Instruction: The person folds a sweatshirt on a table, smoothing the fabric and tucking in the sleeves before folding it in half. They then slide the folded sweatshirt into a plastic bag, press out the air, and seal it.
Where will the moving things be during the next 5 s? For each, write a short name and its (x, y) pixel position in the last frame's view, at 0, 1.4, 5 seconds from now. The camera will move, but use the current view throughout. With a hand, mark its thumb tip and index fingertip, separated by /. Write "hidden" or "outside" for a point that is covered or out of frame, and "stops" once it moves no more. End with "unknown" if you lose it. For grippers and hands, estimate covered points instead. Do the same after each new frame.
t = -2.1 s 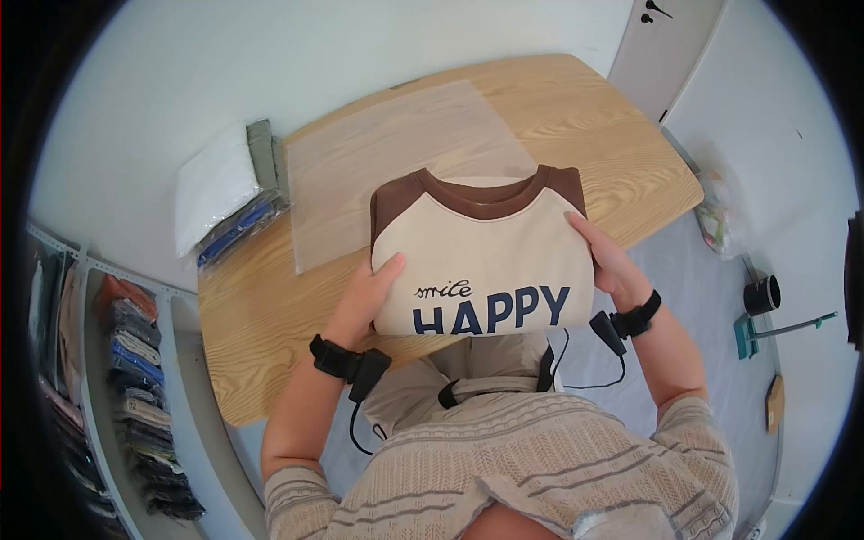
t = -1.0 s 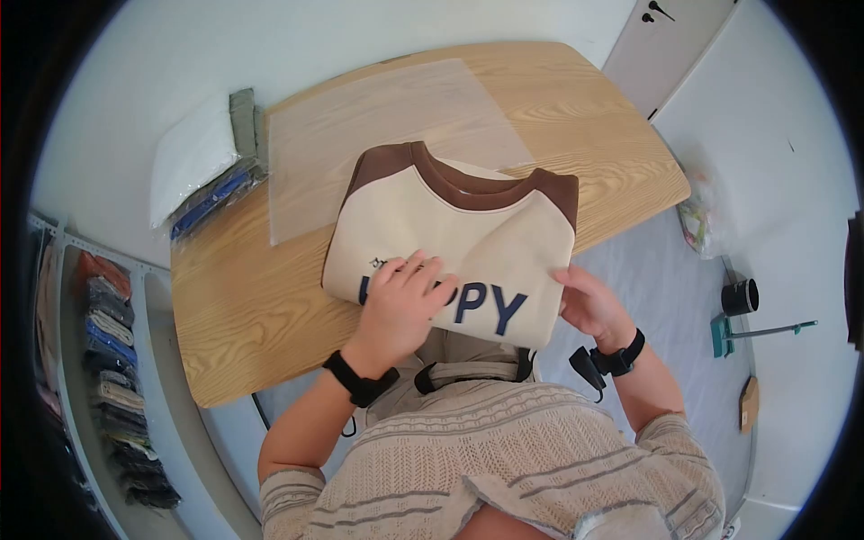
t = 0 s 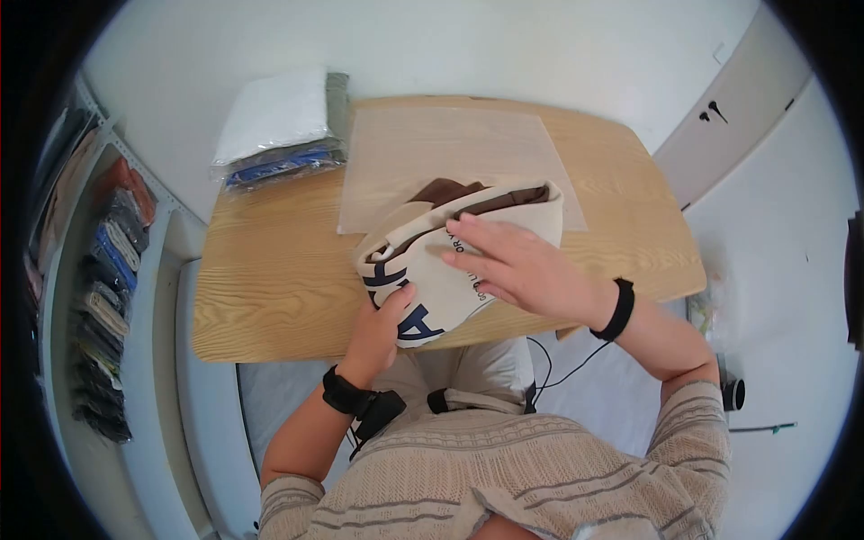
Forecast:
cream and brown printed sweatshirt: (452, 250) (449, 272) hidden
translucent plastic zip bag: (452, 159) (452, 159) (504, 221)
left hand: (410, 290)/(412, 271) (437, 313)/(429, 280) (546, 314)/(567, 299)
right hand: (490, 285)/(448, 257) (476, 278)/(446, 235) unknown

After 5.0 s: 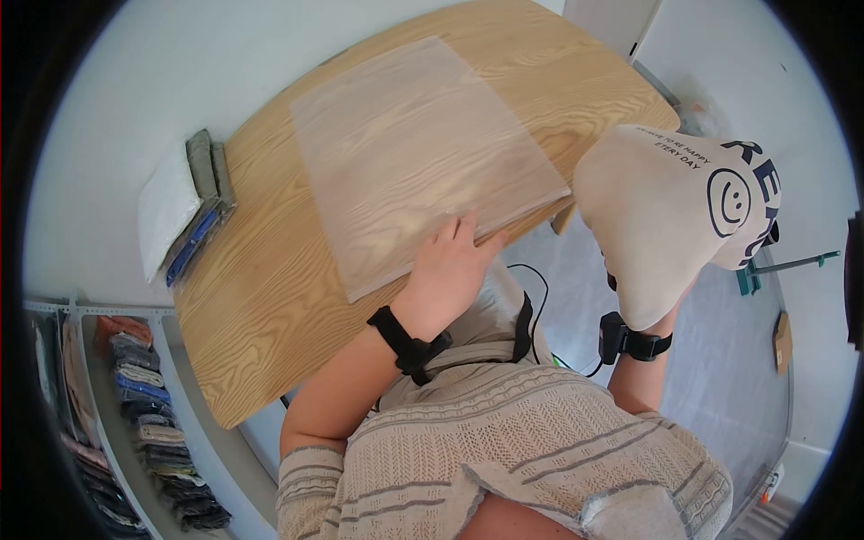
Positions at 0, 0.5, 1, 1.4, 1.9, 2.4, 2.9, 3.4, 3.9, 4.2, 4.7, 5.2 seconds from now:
cream and brown printed sweatshirt: hidden hidden (664, 224) (663, 224) (665, 225) (661, 225) (564, 206) (533, 197) (511, 208) (507, 192) (453, 157) (441, 162)
translucent plastic zip bag: (419, 162) (425, 159) (429, 147) (417, 144) (409, 141) (411, 137) (386, 126) (334, 136) (310, 149) (335, 140) (342, 151) (389, 94)
left hand: (478, 261)/(497, 233) (483, 258)/(496, 228) (432, 249)/(438, 228) (401, 241)/(417, 207) (377, 250)/(387, 225) (370, 233)/(391, 201) (393, 202)/(406, 135) (409, 249)/(425, 146) (395, 220)/(432, 119) (433, 208)/(467, 138) (563, 287)/(590, 266) (372, 239)/(364, 193)

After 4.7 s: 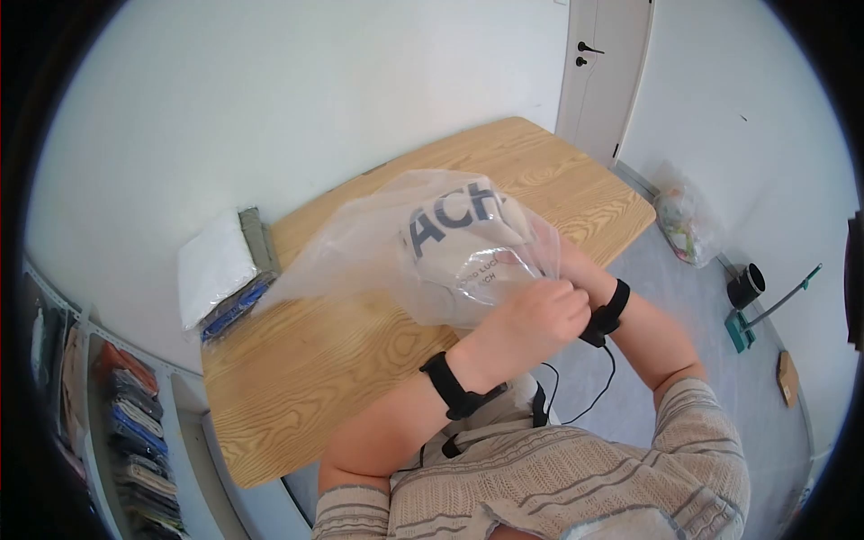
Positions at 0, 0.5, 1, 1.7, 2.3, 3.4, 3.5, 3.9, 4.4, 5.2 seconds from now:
cream and brown printed sweatshirt: (486, 256) (478, 260) (490, 275) (498, 272) (477, 283) (443, 321) (448, 316) (453, 300) (474, 333) (456, 274)
translucent plastic zip bag: (419, 246) (462, 212) (447, 203) (444, 227) (411, 257) (409, 279) (416, 278) (428, 263) (437, 224) (467, 228)
left hand: (564, 327)/(579, 311) (447, 299)/(452, 265) (419, 290)/(419, 270) (444, 362)/(442, 356) (446, 326)/(449, 293) (404, 390)/(414, 361) (412, 387)/(422, 356) (528, 285)/(529, 277) (511, 270)/(509, 267) (549, 294)/(545, 293)
right hand: (499, 256)/(487, 213) (507, 249)/(509, 211) (517, 248)/(492, 240) (529, 252)/(519, 233) (463, 284)/(484, 237) (490, 370)/(489, 341) (530, 334)/(552, 304) (537, 306)/(541, 289) (514, 327)/(536, 305) (503, 316)/(507, 296)

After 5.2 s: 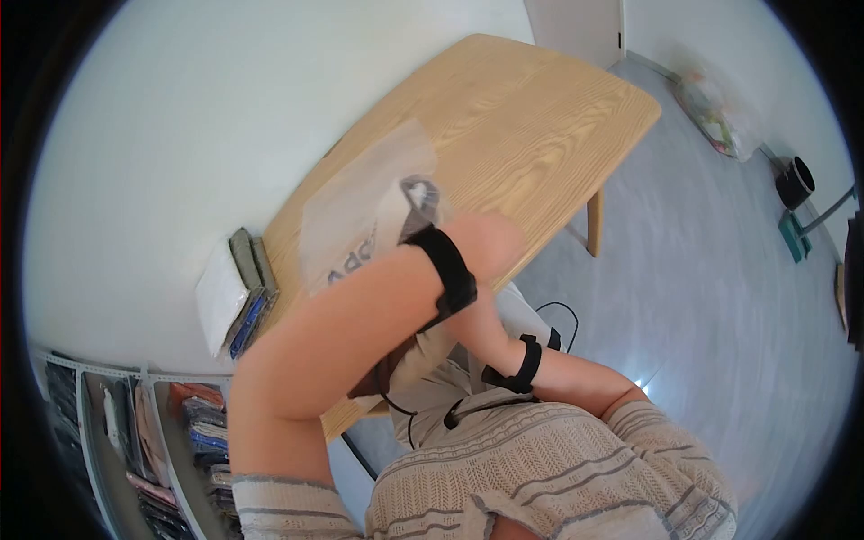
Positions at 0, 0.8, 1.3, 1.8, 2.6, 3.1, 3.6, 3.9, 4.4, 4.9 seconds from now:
cream and brown printed sweatshirt: (385, 256) (391, 285) (386, 287) (384, 288) (342, 273) (342, 277) (334, 288) (333, 286) (357, 254) (367, 235)
translucent plastic zip bag: (371, 209) (364, 251) (355, 252) (346, 269) (328, 283) (331, 287) (324, 293) (327, 289) (347, 267) (369, 253)
left hand: (495, 255)/(493, 252) (319, 348)/(330, 350) (339, 343)/(350, 356) (348, 354)/(359, 370) (365, 374)/(370, 389) (355, 396)/(359, 412) (409, 266)/(402, 254) (427, 245)/(426, 246) (457, 309)/(464, 286) (338, 357)/(347, 360)
right hand: (432, 297)/(438, 271) (455, 281)/(462, 261) (451, 316)/(455, 306) (391, 347)/(388, 352) (355, 316)/(359, 320) (393, 243)/(391, 236) (387, 270)/(379, 263) (395, 274)/(385, 273) (406, 230)/(387, 252) (386, 273)/(390, 270)

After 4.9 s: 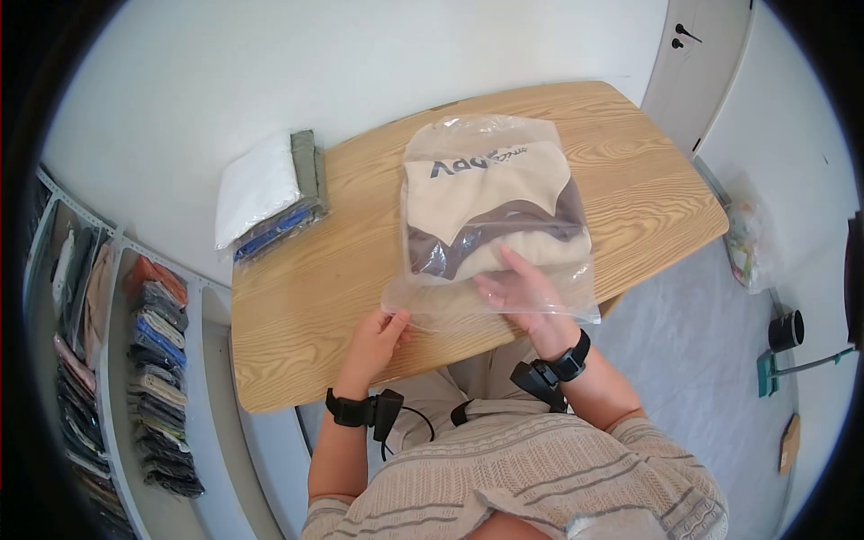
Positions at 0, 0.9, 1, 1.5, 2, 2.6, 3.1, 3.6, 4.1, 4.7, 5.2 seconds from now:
cream and brown printed sweatshirt: (491, 205) (441, 190) (439, 193) (430, 202) (424, 205) (433, 206) (431, 205) (423, 203) (421, 200) (424, 205) (431, 217)
translucent plastic zip bag: (491, 223) (472, 243) (469, 243) (463, 255) (456, 260) (468, 259) (470, 259) (459, 259) (451, 255) (444, 262) (445, 282)
left hand: (404, 312)/(405, 318) (463, 389)/(459, 386) (460, 389)/(456, 386) (454, 410)/(450, 404) (385, 341)/(389, 350) (395, 343)/(389, 349) (391, 342)/(388, 348) (436, 355)/(436, 368) (423, 363)/(428, 378) (408, 365)/(412, 382) (368, 370)/(373, 388)
right hand: (503, 250)/(495, 248) (452, 211)/(443, 213) (448, 214)/(440, 216) (445, 229)/(442, 237) (416, 260)/(406, 239) (512, 191)/(509, 191) (528, 187)/(529, 195) (417, 267)/(413, 283) (416, 232)/(383, 249) (422, 260)/(420, 221) (511, 381)/(491, 352)

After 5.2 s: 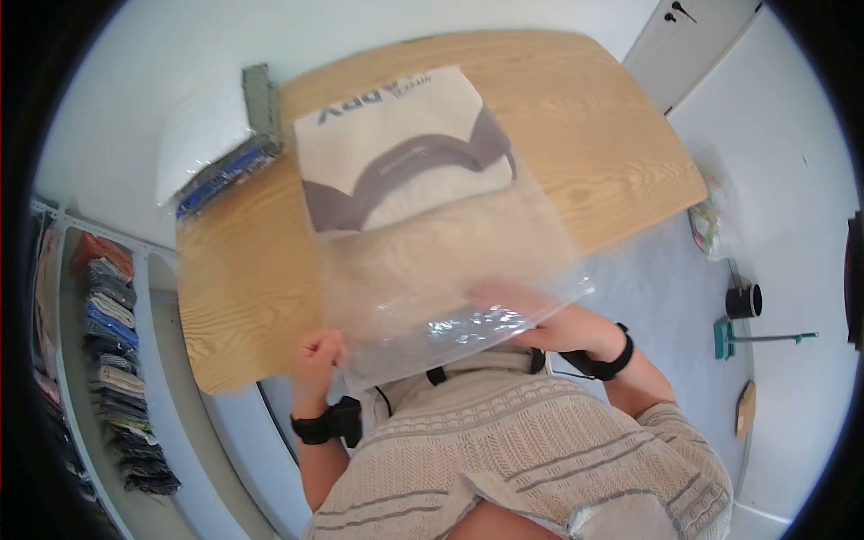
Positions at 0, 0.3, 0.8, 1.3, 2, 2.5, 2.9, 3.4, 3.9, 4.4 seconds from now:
cream and brown printed sweatshirt: (402, 148) (402, 148) (402, 148) (402, 148) (402, 148) (403, 156) (412, 200) stops
translucent plastic zip bag: (425, 227) (433, 234) (437, 224) (454, 231) (451, 225) (424, 227) (430, 250) (431, 248) (419, 230) (405, 207)
left hand: (338, 334)/(344, 355) (351, 372)/(351, 385) (539, 331)/(544, 312) (581, 300)/(582, 296) (409, 366)/(408, 361) (320, 310)/(317, 265) (336, 349)/(340, 313) (343, 356)/(353, 328) (306, 288)/(321, 294) (289, 244)/(307, 260)
right hand: (505, 339)/(481, 307) (603, 283)/(597, 289) (581, 274)/(586, 294) (588, 264)/(587, 285) (596, 274)/(600, 291) (552, 248)/(550, 209) (568, 269)/(559, 245) (549, 272)/(529, 252) (542, 196)/(532, 208) (520, 154)/(513, 177)

